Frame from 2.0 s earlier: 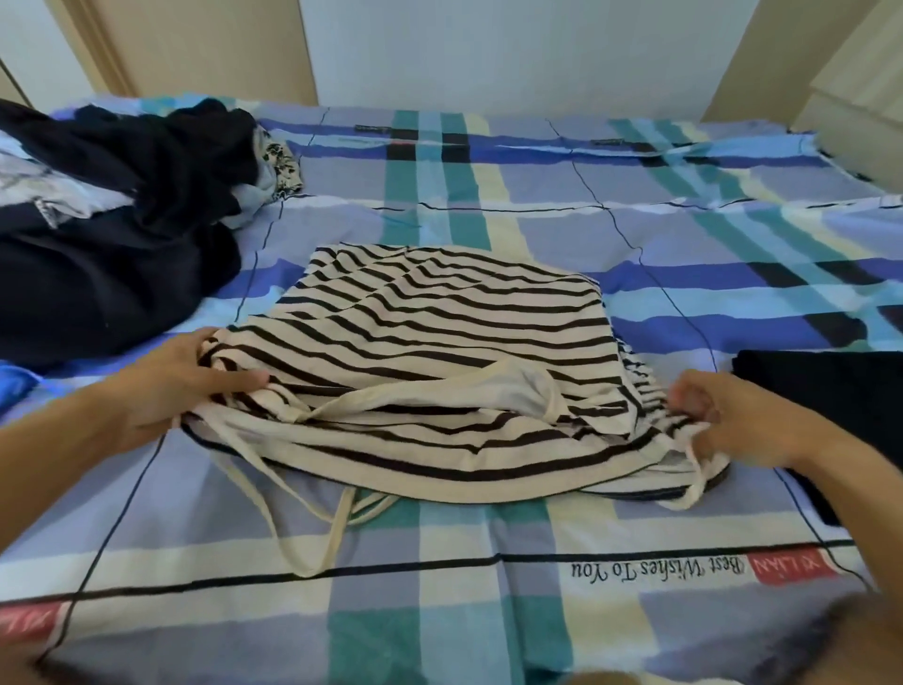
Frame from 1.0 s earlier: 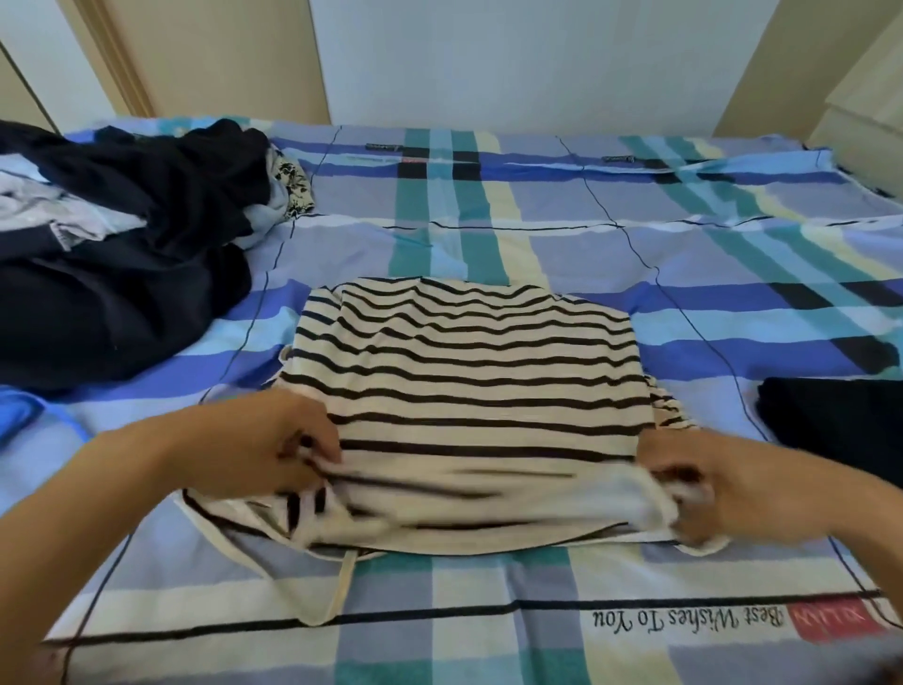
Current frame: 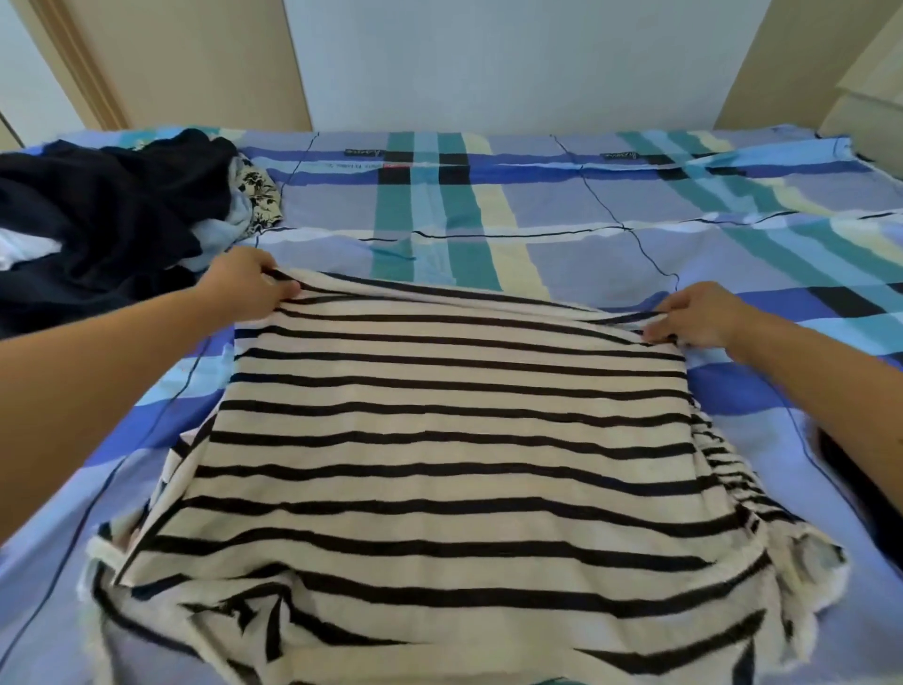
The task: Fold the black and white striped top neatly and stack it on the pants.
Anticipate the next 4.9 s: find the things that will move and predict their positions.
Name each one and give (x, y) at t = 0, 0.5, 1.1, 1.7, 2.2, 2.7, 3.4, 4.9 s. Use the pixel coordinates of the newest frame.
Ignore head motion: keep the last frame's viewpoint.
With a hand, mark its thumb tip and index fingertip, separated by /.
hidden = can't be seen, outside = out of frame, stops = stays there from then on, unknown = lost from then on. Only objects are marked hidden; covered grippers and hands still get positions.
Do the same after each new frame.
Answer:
black and white striped top: (459, 473) (449, 463) outside (448, 585) (457, 665) outside (290, 526) hidden
left hand: (299, 285)/(278, 290) (288, 267)/(265, 261) (135, 661)/(145, 617) (226, 395)/(219, 428) (525, 637)/(519, 491) (559, 461)/(579, 454) (191, 465)/(207, 438) (388, 397)/(394, 458)
right hand: (645, 335)/(651, 323) (667, 297)/(679, 284) outside (676, 443)/(716, 466) (759, 563)/(705, 493) (579, 521)/(532, 419) (575, 466)/(559, 451) (430, 585)/(421, 481)

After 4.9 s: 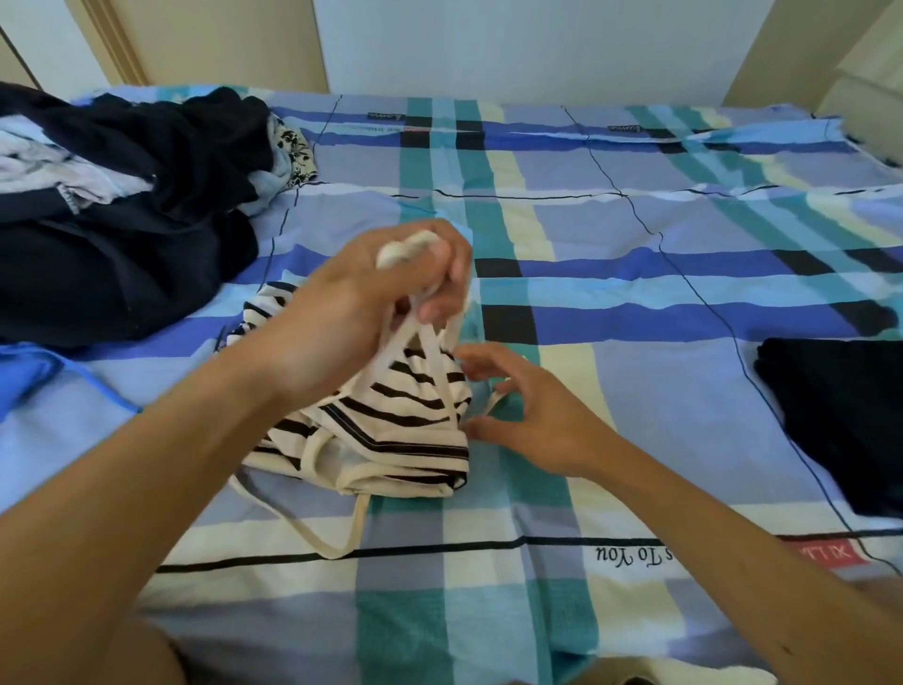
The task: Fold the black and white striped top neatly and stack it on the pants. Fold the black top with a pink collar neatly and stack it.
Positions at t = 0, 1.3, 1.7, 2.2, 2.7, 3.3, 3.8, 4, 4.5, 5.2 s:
black and white striped top: (374, 417) (372, 404) (367, 396) (358, 397) (598, 325) (902, 385) (866, 409) stops
left hand: (457, 254)/(460, 286) (383, 317)/(386, 312) (322, 334)/(286, 284) (327, 348)/(317, 358) (588, 263)/(562, 282) outside/(891, 345) outside outside/(866, 363) (782, 334)/(759, 280) (282, 295)/(268, 268)
right hand: (457, 428)/(451, 361) (471, 336)/(461, 314) (456, 377)/(478, 336) (429, 422)/(439, 341) (743, 319)/(707, 241) outside outside outside (790, 316)/(807, 271) (359, 328)/(364, 272)

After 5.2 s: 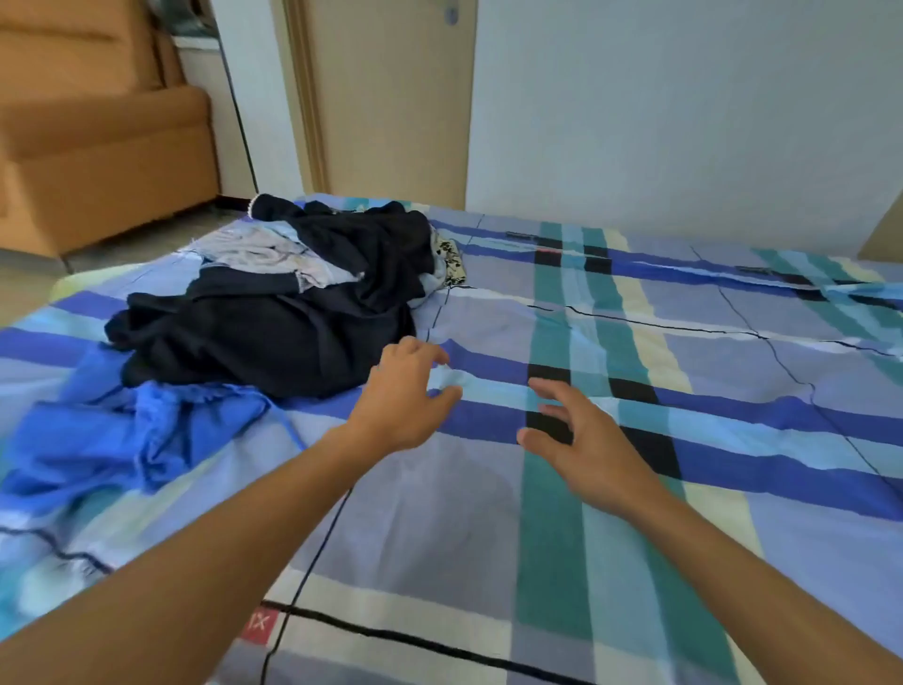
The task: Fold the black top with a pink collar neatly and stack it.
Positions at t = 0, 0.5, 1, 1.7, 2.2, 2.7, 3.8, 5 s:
black top with pink collar and sleeves: (261, 322) (261, 322) (286, 332) (548, 495) (570, 514) (567, 528) (569, 577) (581, 565)
left hand: (453, 387)/(443, 361) (342, 380)/(330, 362) (458, 360)/(482, 356) (492, 423)/(450, 349) (588, 356)/(612, 339) (585, 360)/(629, 377) (658, 575)/(678, 432) (666, 500)/(627, 407)
right hand: (519, 430)/(528, 380) (468, 454)/(475, 398) (515, 340)/(473, 364) (792, 462)/(757, 451) (721, 454)/(701, 406) (754, 465)/(744, 435) (746, 531)/(739, 489) (784, 502)/(781, 422)

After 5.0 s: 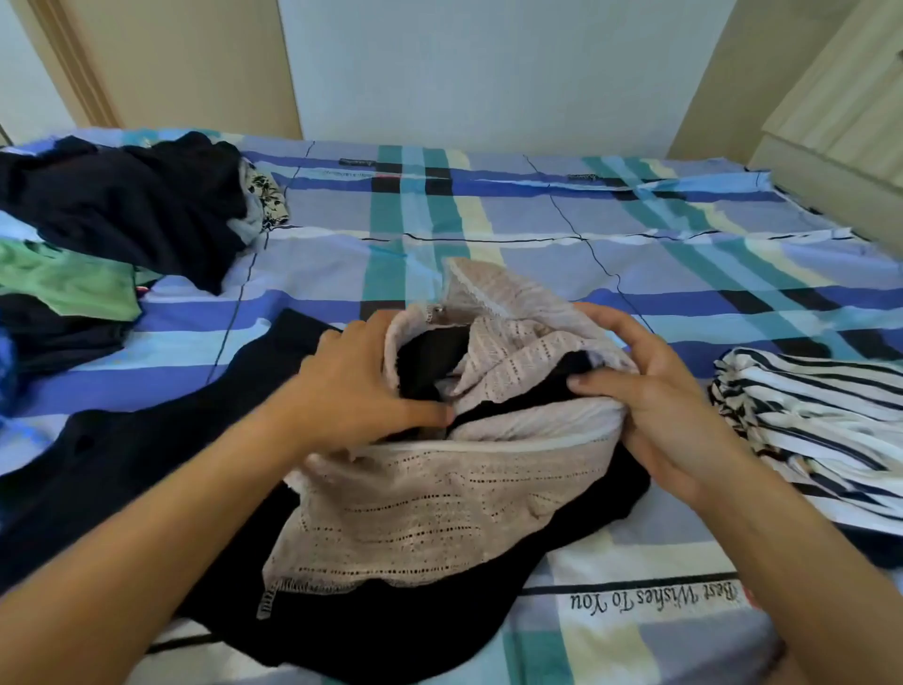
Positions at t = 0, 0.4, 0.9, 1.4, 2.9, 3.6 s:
black top with pink collar and sleeves: (388, 501) (390, 495) (399, 482) (411, 483) (417, 476) (446, 437)
left hand: (462, 415)/(434, 329) (408, 375)/(431, 358) (378, 299)/(418, 311) (413, 306)/(457, 316) (432, 405)/(403, 383) (403, 321)/(458, 313)
right hand: (567, 389)/(561, 315) (605, 374)/(633, 294) (673, 317)/(668, 301) (551, 430)/(550, 325) (529, 389)/(513, 391) (519, 358)/(512, 327)

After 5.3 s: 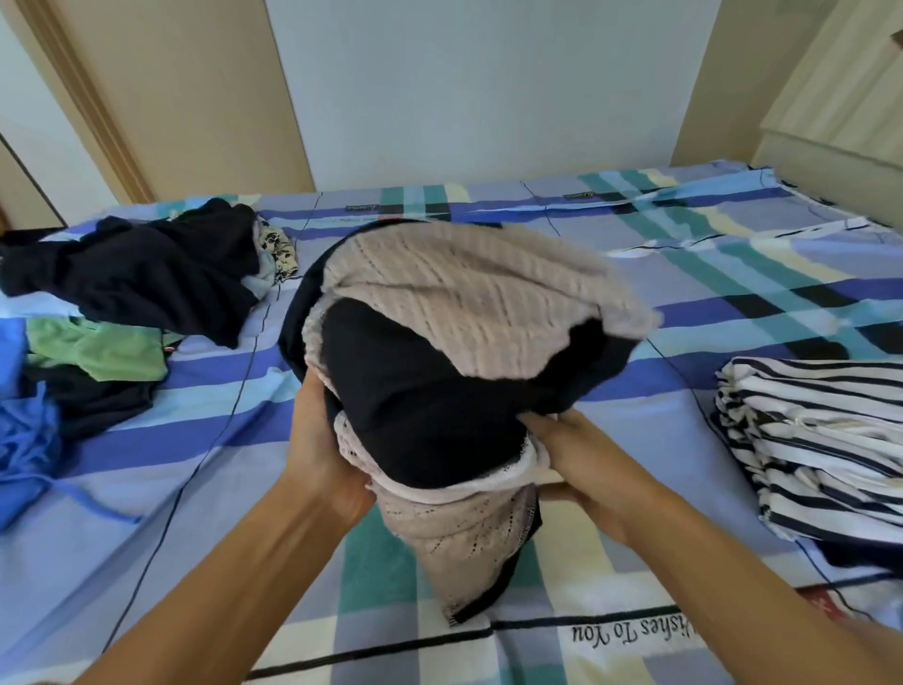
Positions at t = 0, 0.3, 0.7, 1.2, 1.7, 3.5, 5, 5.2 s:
black top with pink collar and sleeves: (451, 395) (413, 378) (438, 432) (468, 495) (484, 510) (287, 51) (395, 495) (398, 478)
left hand: (329, 351)/(384, 356) (311, 340)/(366, 322) unknown
right hand: (504, 414)/(490, 414) (472, 466)/(449, 446) unknown

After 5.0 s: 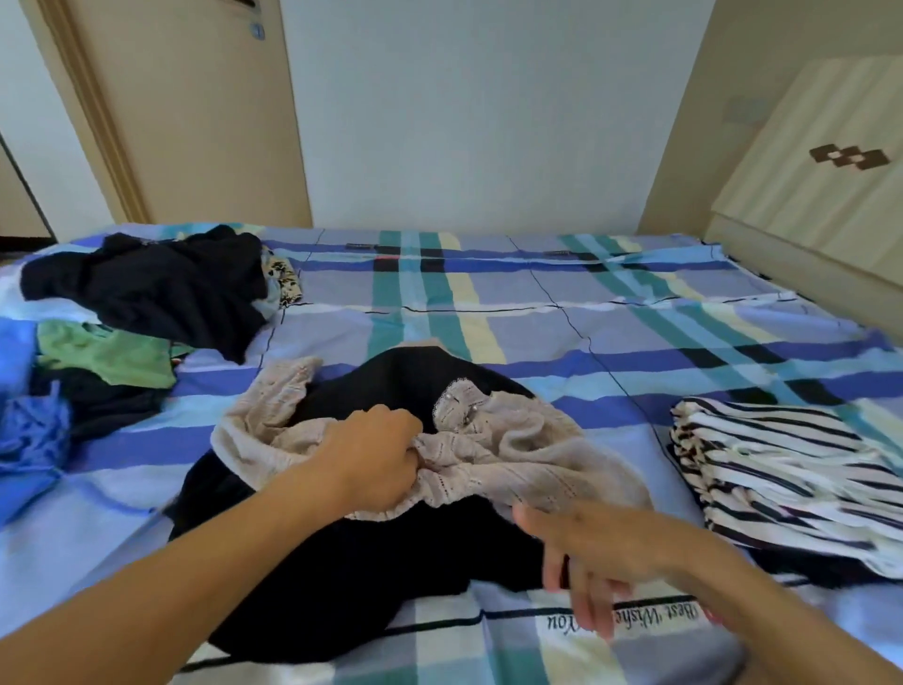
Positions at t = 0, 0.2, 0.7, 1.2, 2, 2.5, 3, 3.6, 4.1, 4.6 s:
black top with pink collar and sleeves: (402, 494) (407, 477) (412, 488) (456, 523) outside (433, 82) (389, 130) (329, 292) (333, 358) outside
left hand: (420, 451)/(415, 457) (515, 598)/(487, 597) (404, 315)/(421, 315) (452, 457)/(455, 443) outside outside/(283, 16) outside (204, 167)/(167, 187) (233, 250)/(214, 264) unknown
right hand: (512, 507)/(543, 562) (488, 452)/(479, 490) (483, 467)/(481, 442) (569, 501)/(541, 483) outside outside outside (505, 69)/(493, 70) (511, 306)/(505, 321) unknown

